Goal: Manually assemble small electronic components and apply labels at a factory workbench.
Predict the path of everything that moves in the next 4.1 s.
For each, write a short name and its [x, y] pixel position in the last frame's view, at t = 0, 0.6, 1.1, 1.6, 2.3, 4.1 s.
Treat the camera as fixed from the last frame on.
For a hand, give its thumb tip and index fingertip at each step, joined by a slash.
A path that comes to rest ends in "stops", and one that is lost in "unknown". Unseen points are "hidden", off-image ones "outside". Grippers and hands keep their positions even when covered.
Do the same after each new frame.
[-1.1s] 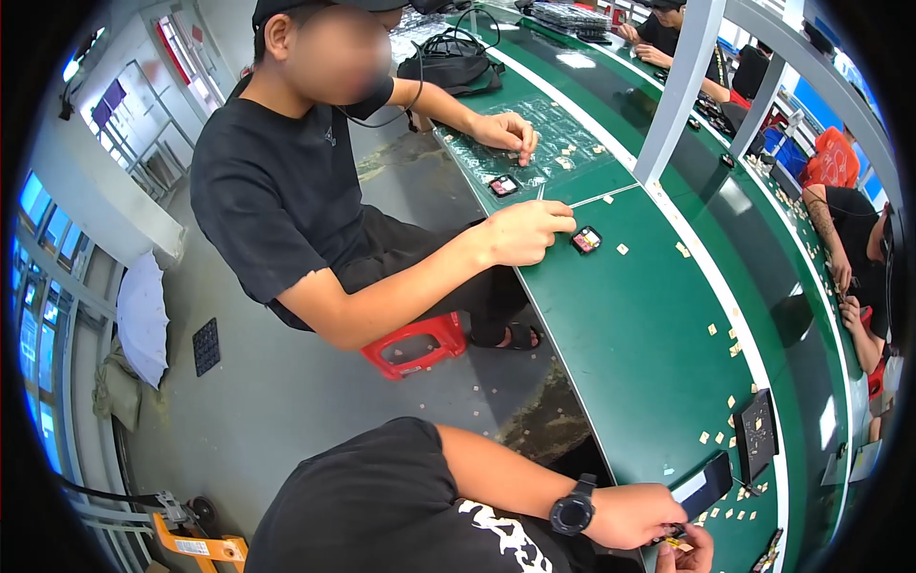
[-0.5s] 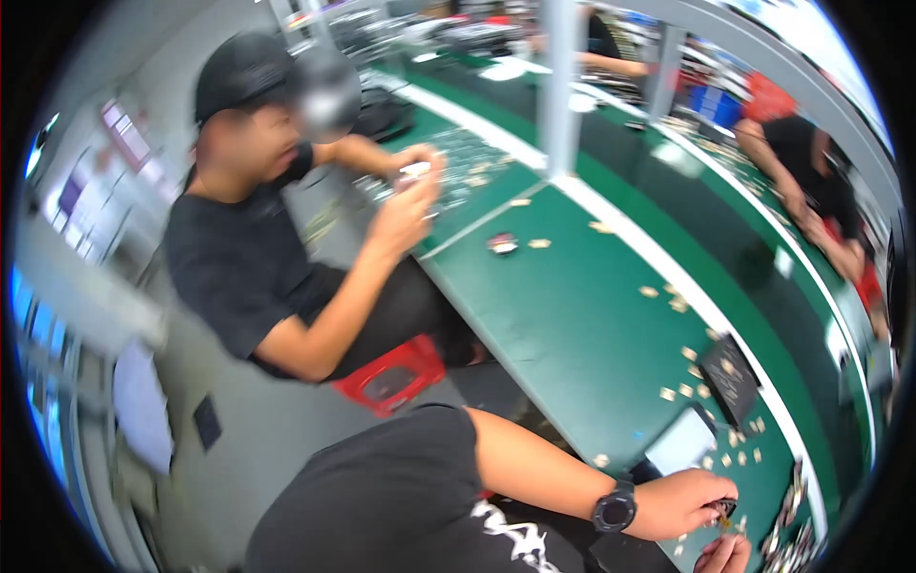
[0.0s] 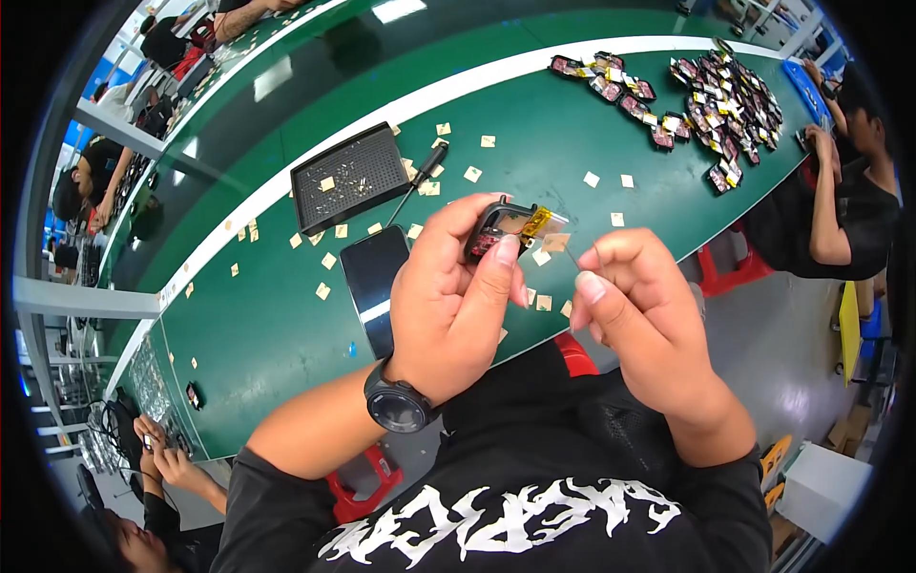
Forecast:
black device casing with battery: [505, 232] [489, 235] [472, 240] [480, 244] [485, 256] [469, 242]
metal tweezers: [578, 265] [552, 255] [548, 263] [555, 273] [519, 262] hidden
tan adhesive backing square: [555, 242] [515, 258] [516, 263] [518, 267] [567, 247] hidden
left hand: [505, 250]/[499, 198] [480, 257]/[487, 205] [471, 259]/[482, 217] [482, 260]/[489, 215] [485, 268]/[499, 228] [459, 240]/[480, 238]
right hand: [585, 286]/[580, 279] [519, 260]/[538, 248] [515, 274]/[543, 263] [532, 274]/[522, 251] [523, 276]/[527, 265] unknown

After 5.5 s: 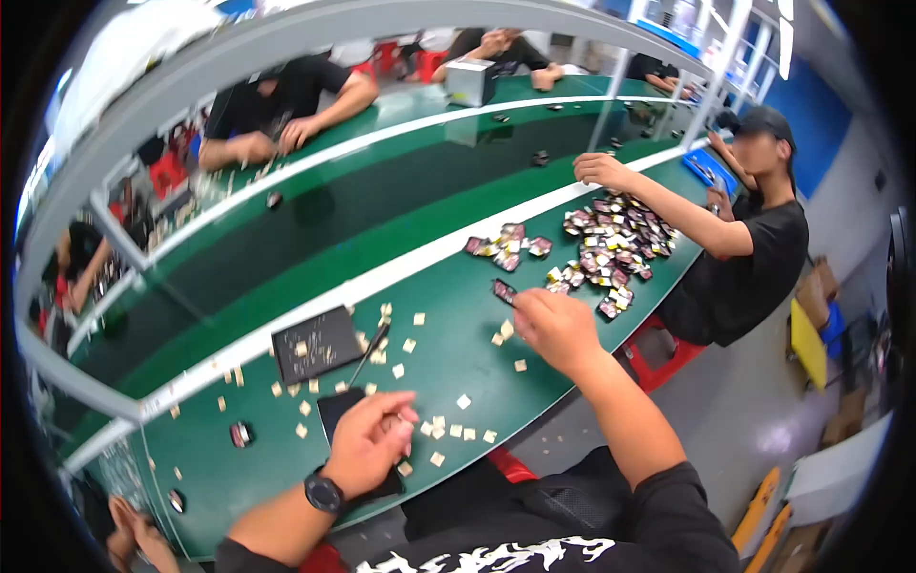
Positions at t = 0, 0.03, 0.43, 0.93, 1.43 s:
black device casing with battery: [505, 292] [491, 309] [402, 384] [411, 400] [417, 406]
metal tweezers: hidden hidden [466, 389] [451, 413] [447, 401]
left hand: [406, 428]/[411, 394] [402, 425]/[409, 389] [400, 399]/[410, 379] [412, 412]/[415, 394] [415, 419]/[419, 398]
right hand: [520, 323]/[519, 309] [511, 337]/[508, 324] [457, 403]/[451, 387] [431, 414]/[439, 409] [435, 415]/[445, 411]

